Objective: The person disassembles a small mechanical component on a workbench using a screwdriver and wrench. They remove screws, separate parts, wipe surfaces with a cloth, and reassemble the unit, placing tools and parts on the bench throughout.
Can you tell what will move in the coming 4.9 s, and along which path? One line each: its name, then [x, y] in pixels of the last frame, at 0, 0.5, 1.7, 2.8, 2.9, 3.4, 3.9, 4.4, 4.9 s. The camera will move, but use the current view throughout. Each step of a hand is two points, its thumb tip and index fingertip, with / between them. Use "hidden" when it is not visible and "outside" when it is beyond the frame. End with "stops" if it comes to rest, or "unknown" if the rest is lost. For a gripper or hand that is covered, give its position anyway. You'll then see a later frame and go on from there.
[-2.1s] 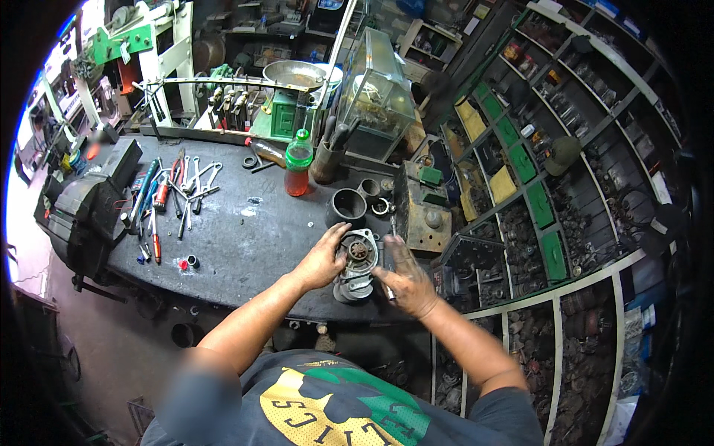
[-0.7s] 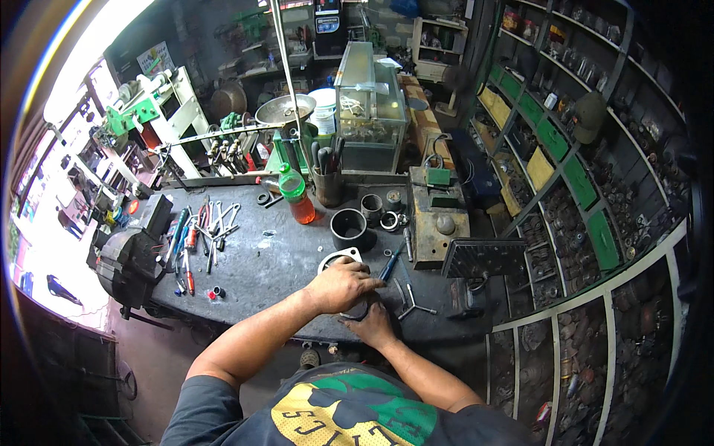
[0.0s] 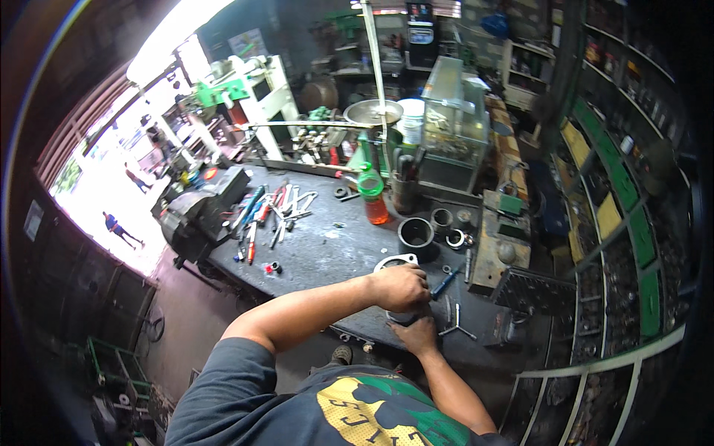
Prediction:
silver starter motor housing: [395, 271] [396, 271] [396, 280] [390, 285] [385, 290] [383, 294] [383, 294] [383, 294] [389, 295]
cylindrical metal solenoid: [402, 316] [403, 314] [402, 312] [358, 314] [352, 317] [356, 319] [356, 319] [356, 319] [362, 315]
claw hammer with blue handle: [245, 212] [245, 212] [245, 212] [245, 212] [245, 212] [245, 212] [232, 210] [322, 349] [402, 327]
long silver bolt: hidden hidden [355, 231] [378, 246] stops
left hand: [413, 305]/[417, 297] [415, 302]/[424, 296] [361, 235]/[356, 229] [387, 303]/[376, 288] [384, 307]/[375, 290] [254, 234]/[229, 227] [226, 234]/[225, 234] [305, 331]/[313, 332] [366, 332]/[357, 296]
right hand: [386, 323]/[412, 295] [390, 323]/[415, 295] [390, 325]/[417, 302] [376, 314]/[372, 319] [373, 318]/[372, 328] [421, 338]/[428, 344] [374, 346]/[382, 341] [321, 361]/[330, 346] [393, 335]/[409, 338]

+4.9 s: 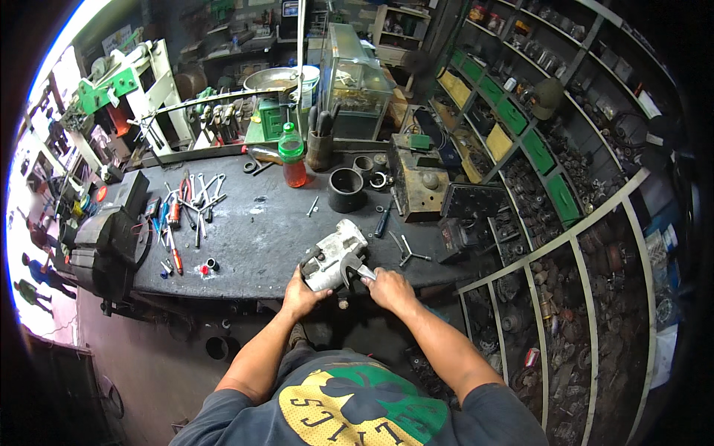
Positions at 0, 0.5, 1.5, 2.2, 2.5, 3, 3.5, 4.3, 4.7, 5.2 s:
cylindrical metal solenoid: [321, 277] [317, 277] [314, 282] [287, 272] stops
claw hammer with blue handle: [366, 272] [355, 285] [381, 287] [393, 269] [392, 265] [392, 271] [396, 280] stops
left hand: [331, 292]/[306, 262] [329, 293]/[311, 266] [314, 302]/[302, 270] [282, 298]/[254, 254] [203, 336]/[192, 324] [257, 372]/[246, 378] [446, 429]/[401, 436] [230, 386]/[223, 386] [234, 356]/[228, 356] [231, 364]/[225, 363]
right hand: [362, 281]/[375, 280] [357, 284]/[371, 284] [378, 293]/[388, 295] [391, 276]/[400, 273] [393, 275]/[399, 261] [395, 302]/[397, 293] [406, 322]/[407, 316] [394, 366]/[404, 358] [378, 365]/[393, 360] [378, 360]/[388, 355]

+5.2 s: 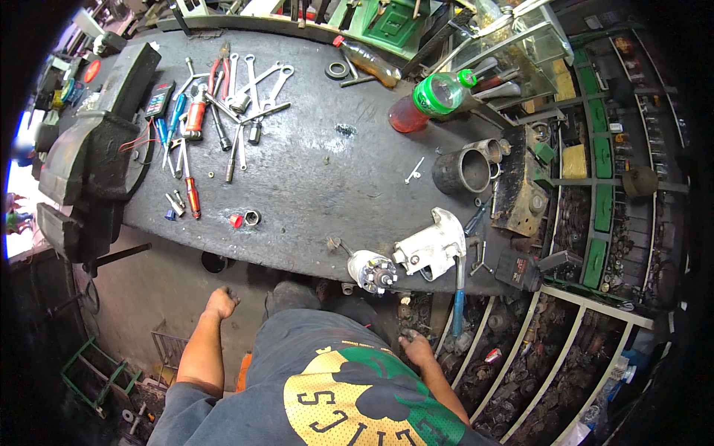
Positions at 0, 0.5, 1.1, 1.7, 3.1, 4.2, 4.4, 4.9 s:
blue-handled socket wrench: [178, 108] [178, 108] [178, 108] [178, 108] [267, 346] [385, 300] [386, 302] [393, 293]
left hand: [238, 299]/[230, 294] [253, 337]/[244, 334] [255, 379]/[247, 376] [221, 391]/[216, 383] [193, 312]/[190, 296] [360, 285]/[358, 239] [361, 284]/[360, 236] [361, 281]/[363, 231]
right hand: [399, 338]/[406, 331] [404, 326]/[409, 319] [388, 336]/[392, 334] [250, 280]/[258, 267] [267, 330]/[259, 324] [393, 314]/[386, 295] [393, 315]/[385, 296] [396, 303]/[385, 287]

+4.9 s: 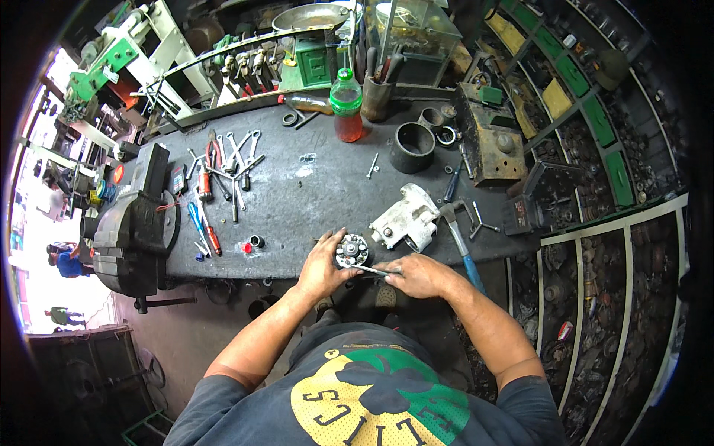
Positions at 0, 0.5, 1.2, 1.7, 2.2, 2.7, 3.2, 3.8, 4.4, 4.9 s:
cylindrical metal solenoid: [351, 251] [353, 248] [352, 246] [352, 246] [352, 247] [354, 250] [355, 250] [359, 248] [354, 251] [369, 244]
blue-handled socket wrench: [386, 273] [362, 307] [367, 295] [359, 297] [357, 299] [361, 300] [361, 299] [370, 294] [368, 268] [376, 296]
left hand: [356, 273]/[341, 228] [362, 270]/[342, 228] [352, 267]/[353, 219] [350, 268]/[356, 220] [350, 268]/[357, 221] [341, 266]/[361, 229] [298, 231]/[310, 219] [247, 325]/[254, 313] [317, 387]/[326, 367] [324, 282]/[320, 243]
right hand: [386, 279]/[375, 269] [352, 295]/[349, 290] [366, 268]/[366, 253] [361, 265]/[361, 256] [359, 274]/[362, 258] [361, 269]/[363, 257] [362, 275]/[365, 257] [367, 273]/[370, 257] [368, 278]/[371, 260] [370, 271]/[373, 256]

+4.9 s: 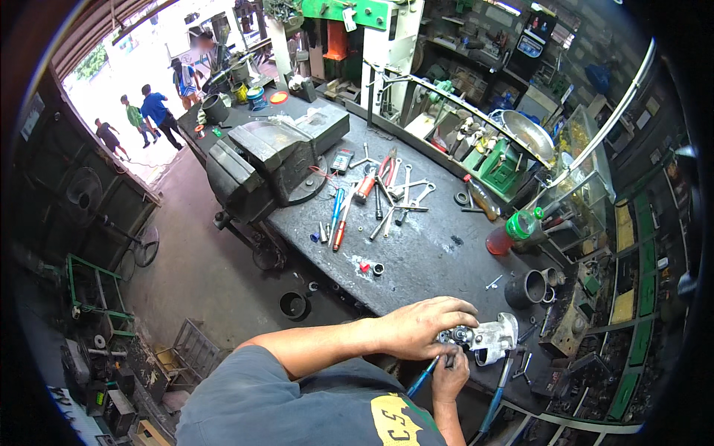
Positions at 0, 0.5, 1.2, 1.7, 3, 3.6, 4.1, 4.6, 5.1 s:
cylindrical metal solenoid: [455, 336] [448, 334] [449, 332] [448, 333] [460, 336] [449, 335] [445, 330] [438, 317] [456, 326]
blue-handled socket wrench: [425, 374] [426, 370] [415, 372] [415, 374] [414, 368] [416, 370] [465, 368] [429, 360] [450, 361]
dirty grey cloth rag: [317, 118] [325, 113] [288, 119] [273, 122] [457, 327] [459, 314] [412, 328] [435, 296] [439, 314]
left hand: [450, 349]/[476, 324] [345, 137]/[339, 123] [279, 106]/[269, 108] [273, 107]/[268, 109] [456, 325]/[455, 310] [449, 302]/[445, 313] [407, 318]/[408, 322] [431, 292]/[435, 297] [442, 323]/[434, 292]
right hand: [442, 355]/[452, 346] [444, 354]/[451, 349] [436, 353]/[442, 351] [437, 354]/[444, 353] [434, 345]/[441, 348] [409, 367]/[406, 364] [452, 363]/[454, 354] [422, 358]/[432, 338] [446, 369]/[449, 357]

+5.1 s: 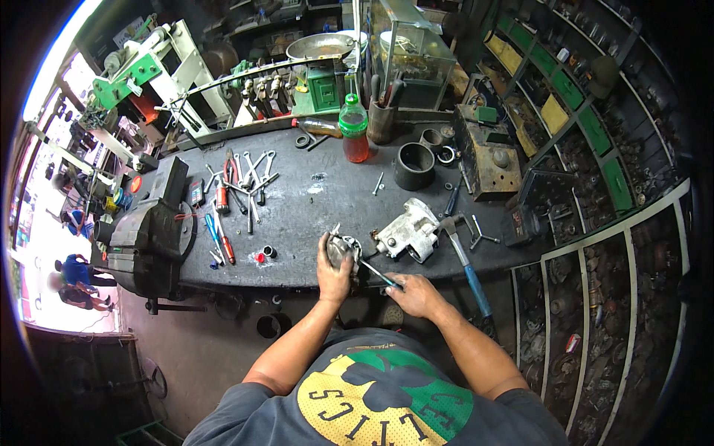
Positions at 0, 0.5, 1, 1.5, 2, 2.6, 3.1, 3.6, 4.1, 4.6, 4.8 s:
blue-handled socket wrench: [387, 280] [375, 280] [375, 280] [378, 278] [380, 276] [380, 275] [377, 265] [356, 301] [357, 291] [352, 294] [351, 297]
dirty grey cloth rag: [337, 250] [322, 237] [321, 241] [327, 242] [329, 241] [328, 240] [328, 237] [333, 236] stops
left hand: [349, 254]/[324, 234] [313, 235]/[328, 237] [303, 234]/[325, 232] [313, 229]/[333, 234] [315, 229]/[334, 234] [314, 229]/[334, 236] [326, 228]/[334, 236] [331, 234]/[336, 243] [342, 228]/[346, 236] [338, 229]/[344, 233] [336, 228]/[343, 234]
right hand: [387, 289]/[384, 277] [376, 287]/[372, 277] [377, 288]/[373, 279] [379, 287]/[376, 277] [380, 284]/[374, 274] [381, 283]/[375, 275] [379, 271]/[371, 266] [348, 300]/[347, 301] [362, 272]/[360, 255] [358, 272]/[355, 260] [356, 280]/[360, 269]

